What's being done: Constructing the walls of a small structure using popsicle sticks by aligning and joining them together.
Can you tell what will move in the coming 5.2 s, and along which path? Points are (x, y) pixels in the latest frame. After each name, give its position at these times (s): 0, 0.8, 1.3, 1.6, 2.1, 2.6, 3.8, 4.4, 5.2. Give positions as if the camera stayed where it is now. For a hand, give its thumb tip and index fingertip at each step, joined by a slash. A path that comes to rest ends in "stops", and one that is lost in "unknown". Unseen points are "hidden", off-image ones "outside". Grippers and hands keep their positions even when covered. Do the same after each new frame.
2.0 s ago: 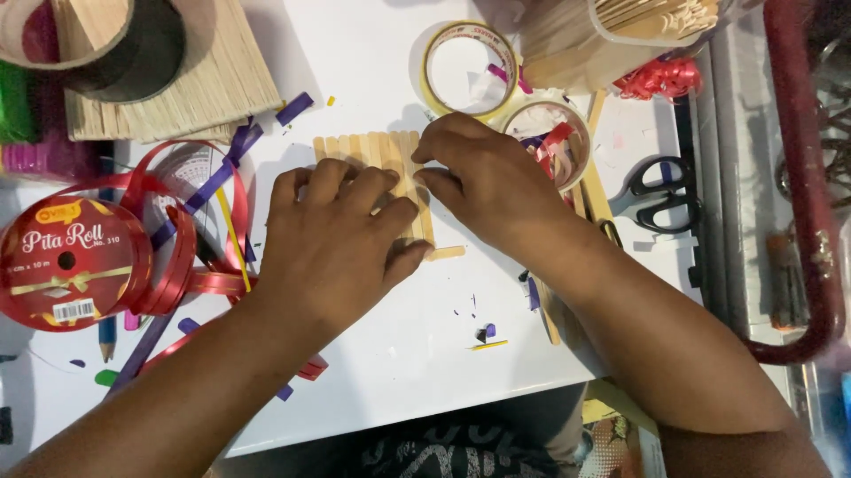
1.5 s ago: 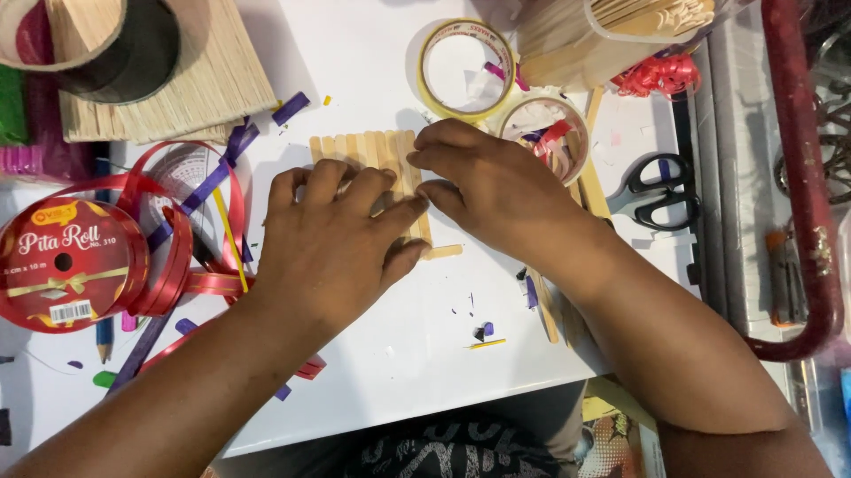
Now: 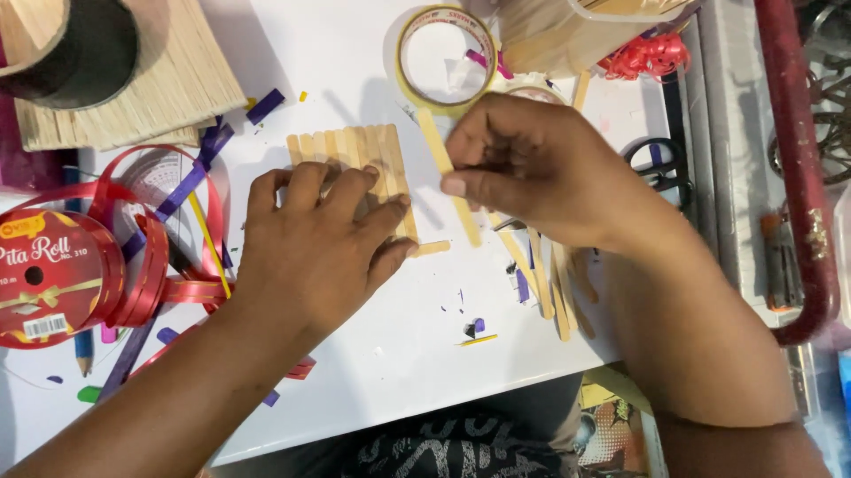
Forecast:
wooden popsicle stick: (449, 179) (418, 184) (419, 182) (418, 184) (414, 187) stops
right hand: (445, 188)/(468, 175) (413, 182)/(424, 163) (415, 182)/(428, 163) (413, 182)/(429, 166) (414, 184)/(424, 169) (414, 183)/(419, 169) (434, 228)/(426, 182) (441, 230)/(426, 183) (495, 216)/(528, 214)

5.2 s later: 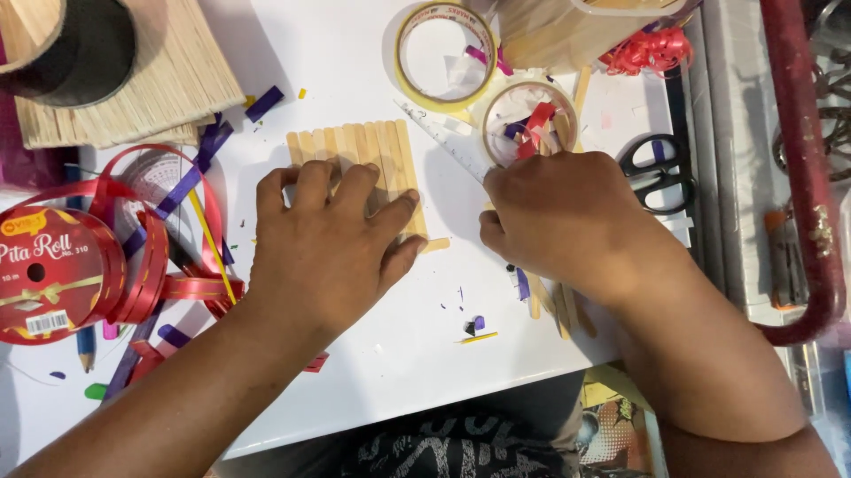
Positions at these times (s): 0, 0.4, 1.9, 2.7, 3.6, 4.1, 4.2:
right hand: (495, 212)/(528, 210) (500, 210)/(524, 211) (444, 128)/(425, 111) (439, 130)/(422, 117) (441, 134)/(414, 119) (426, 141)/(403, 112) (428, 144)/(404, 112)

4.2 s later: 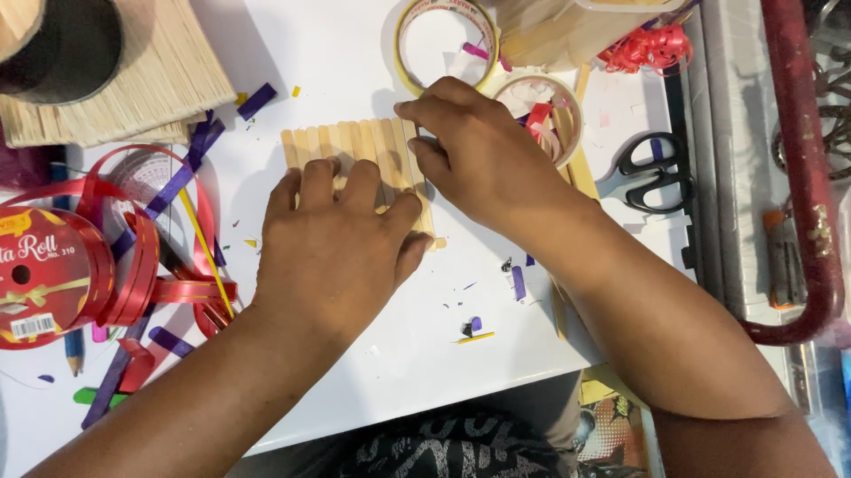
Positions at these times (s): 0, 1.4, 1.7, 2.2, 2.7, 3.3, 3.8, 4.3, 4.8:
wooden popsicle stick: hidden hidden hidden (540, 223) (538, 223) (437, 178) (434, 179) stops
right hand: (425, 143)/(401, 110) (448, 207)/(441, 201) (445, 235)/(430, 195) (553, 206)/(579, 223) (540, 221)/(568, 231) (438, 168)/(414, 109) (442, 166)/(421, 115) (436, 170)/(422, 116) (436, 168)/(411, 111)

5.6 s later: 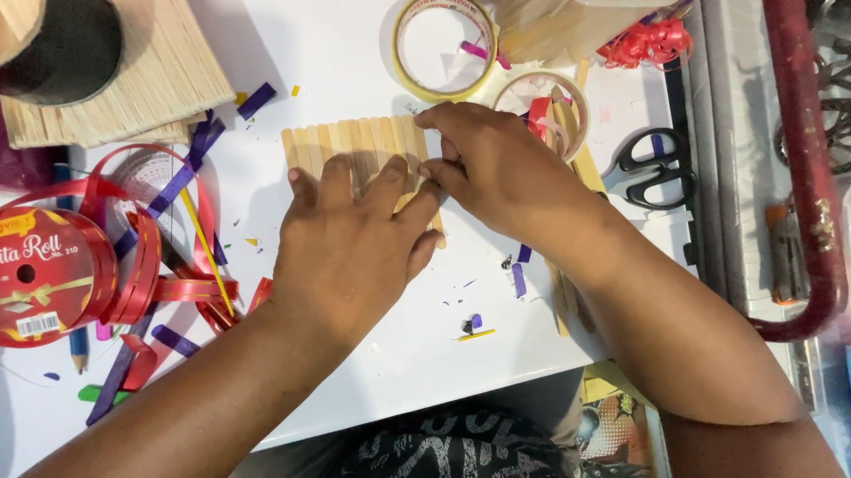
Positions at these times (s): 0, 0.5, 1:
left hand: (436, 232)/(428, 188) (397, 218)/(423, 193) (367, 218)/(412, 199)
right hand: (435, 164)/(420, 126) (464, 219)/(476, 211) (449, 233)/(442, 216)

